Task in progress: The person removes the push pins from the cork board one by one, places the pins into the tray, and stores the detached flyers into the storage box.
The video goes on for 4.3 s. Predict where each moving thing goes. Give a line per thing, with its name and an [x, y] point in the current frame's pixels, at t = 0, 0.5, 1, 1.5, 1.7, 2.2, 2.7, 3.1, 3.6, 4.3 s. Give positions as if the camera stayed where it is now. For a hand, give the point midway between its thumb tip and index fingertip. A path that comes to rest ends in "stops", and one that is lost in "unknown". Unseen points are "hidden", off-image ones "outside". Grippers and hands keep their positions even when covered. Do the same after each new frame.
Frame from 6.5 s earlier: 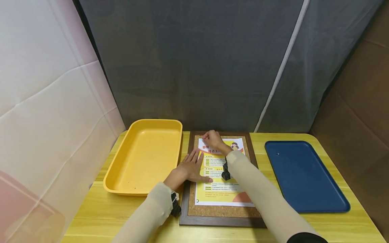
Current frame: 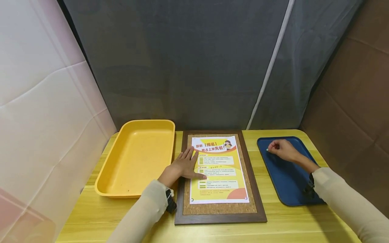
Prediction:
right hand: [259, 150] [263, 151] [264, 152] [265, 152] [265, 151] [257, 150] [249, 156] [243, 161] [238, 174] [236, 191]

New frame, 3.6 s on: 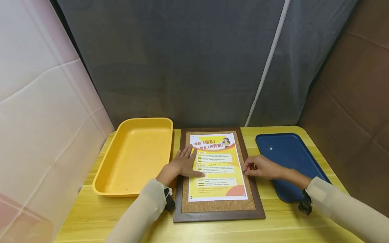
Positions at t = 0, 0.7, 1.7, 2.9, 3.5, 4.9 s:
pink push pin: [244, 195] [244, 195] [245, 195] [245, 195] [246, 183] [259, 163]
right hand: [236, 172] [235, 189] [236, 194] [236, 194] [237, 181] [250, 163]

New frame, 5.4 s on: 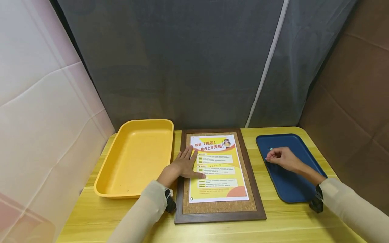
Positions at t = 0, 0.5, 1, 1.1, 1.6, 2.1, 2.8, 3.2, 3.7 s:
right hand: [258, 159] [262, 156] [263, 153] [262, 154] [263, 154] [262, 153] [247, 158] [237, 163] [226, 170]

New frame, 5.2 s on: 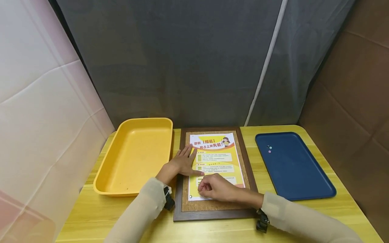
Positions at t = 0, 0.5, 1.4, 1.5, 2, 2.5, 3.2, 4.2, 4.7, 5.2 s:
black push pin: [190, 196] [190, 196] [190, 196] [191, 196] [191, 196] [190, 198] [195, 200] [211, 185] [216, 180] [222, 176]
right hand: [191, 192] [186, 194] [185, 195] [185, 195] [185, 194] [185, 198] [188, 199] [204, 186] [209, 180] [216, 177]

